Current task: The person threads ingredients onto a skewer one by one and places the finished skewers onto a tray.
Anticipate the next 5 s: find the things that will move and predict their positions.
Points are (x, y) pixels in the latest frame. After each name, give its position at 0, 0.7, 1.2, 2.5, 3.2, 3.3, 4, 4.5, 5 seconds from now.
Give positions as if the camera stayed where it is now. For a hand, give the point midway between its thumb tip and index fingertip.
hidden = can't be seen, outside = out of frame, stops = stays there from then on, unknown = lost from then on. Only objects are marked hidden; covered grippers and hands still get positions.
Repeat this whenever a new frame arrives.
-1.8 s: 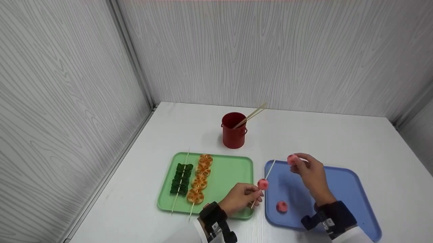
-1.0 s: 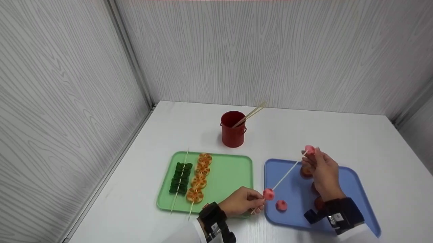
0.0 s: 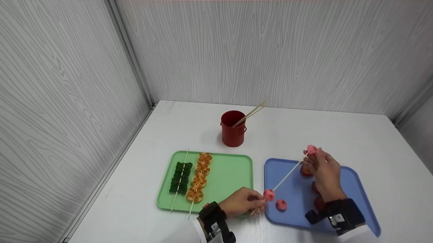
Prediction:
wooden skewer: (281, 184) (279, 183) (278, 182) (268, 183) (267, 183) stops
pink meatball: (269, 195) (269, 194) (268, 192) (266, 186) (265, 184) stops
pink meatball: (311, 150) (308, 152) (300, 155) (276, 172) (272, 175) stops
left hand: (262, 201) (262, 199) (262, 198) (261, 191) stops
right hand: (310, 146) (307, 147) (299, 150) (273, 166) (269, 168) (269, 168) (269, 173) (275, 197) (276, 203)

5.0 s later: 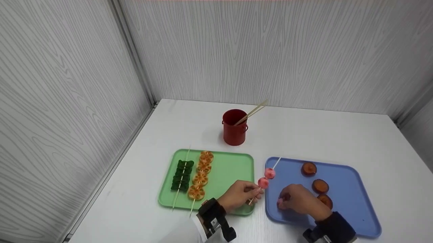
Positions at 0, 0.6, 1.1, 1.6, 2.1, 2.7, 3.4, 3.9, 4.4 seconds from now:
wooden skewer: (265, 181) (263, 181) (263, 181) (266, 183) (276, 183) (281, 182) (280, 183) (279, 182) (275, 182)
pink meatball: (263, 183) (262, 183) (262, 183) (264, 185) (267, 191) (268, 193) (267, 194) (267, 191) (268, 188)
pink meatball: (270, 173) (268, 173) (269, 174) (271, 176) (276, 183) (278, 186) (277, 187) (277, 184) (277, 179)
pink meatball: (281, 202) (281, 192) (289, 171) (305, 156) (316, 154) (316, 154) (314, 155) (305, 159) (288, 167)
left hand: (259, 189) (257, 189) (257, 189) (258, 191) (260, 196) (261, 198) (260, 198) (261, 196) (262, 193)
right hand: (277, 201) (275, 189) (283, 166) (303, 151) (313, 148) (314, 148) (312, 148) (301, 152) (286, 160)

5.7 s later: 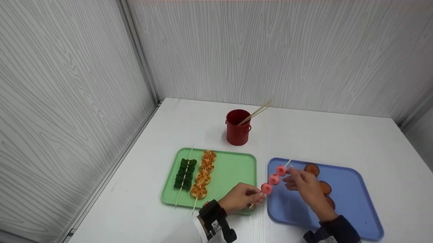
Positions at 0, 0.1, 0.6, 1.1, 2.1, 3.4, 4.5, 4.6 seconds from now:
wooden skewer: (271, 184) (268, 184) (251, 180) (233, 172) (221, 178) (220, 179) (214, 200) (214, 200)
pink meatball: (267, 189) (264, 188) (249, 184) (231, 182) (219, 186) (218, 187) hidden hidden
pink meatball: (274, 180) (271, 178) (254, 174) (233, 172) (220, 177) (220, 177) hidden hidden
pink meatball: (281, 171) (278, 169) (259, 165) (236, 162) (222, 169) (222, 168) hidden hidden
left hand: (261, 195) (259, 194) (245, 189) (229, 187) (217, 192) (211, 190) (240, 145) (242, 141)
right hand: (283, 167) (280, 172) (274, 208) (277, 219) stops

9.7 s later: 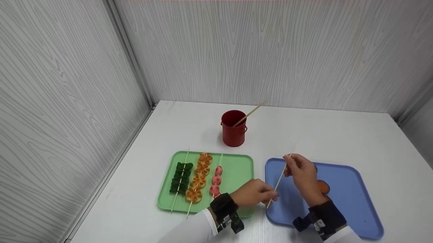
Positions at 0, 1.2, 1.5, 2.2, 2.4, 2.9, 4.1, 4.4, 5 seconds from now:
wooden skewer: (279, 180) (276, 178) (272, 185) (272, 185) (272, 185) (272, 185) (273, 185) (278, 182) (282, 183)
brown mushroom: (315, 168) (315, 168) (315, 168) (307, 171) (307, 171) (302, 173) (299, 156) (304, 150) (307, 148)
left hand: (274, 193) (272, 197) (270, 198) (267, 201) (266, 201) (267, 200) (265, 203) stops
right hand: (281, 154) (283, 156) (305, 154) (307, 164) (306, 165) (299, 165) (301, 149) (305, 146) (308, 144)

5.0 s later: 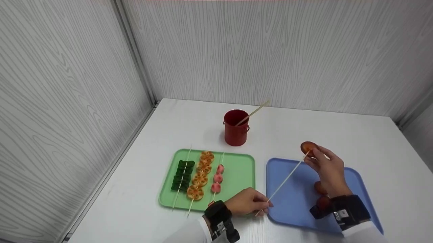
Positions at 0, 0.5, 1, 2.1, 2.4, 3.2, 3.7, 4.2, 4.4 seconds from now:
wooden skewer: (283, 183) (281, 182) (280, 181) (270, 181) stops
brown mushroom: (309, 148) (304, 150) (298, 153) (273, 174) (271, 177) (271, 180) stops
left hand: (267, 203) (268, 201) (268, 197) (267, 188) (266, 187) (266, 189) stops
right hand: (310, 145) (306, 146) (300, 150) (274, 168) (271, 172) (283, 169) (313, 170) (318, 179) (317, 180)

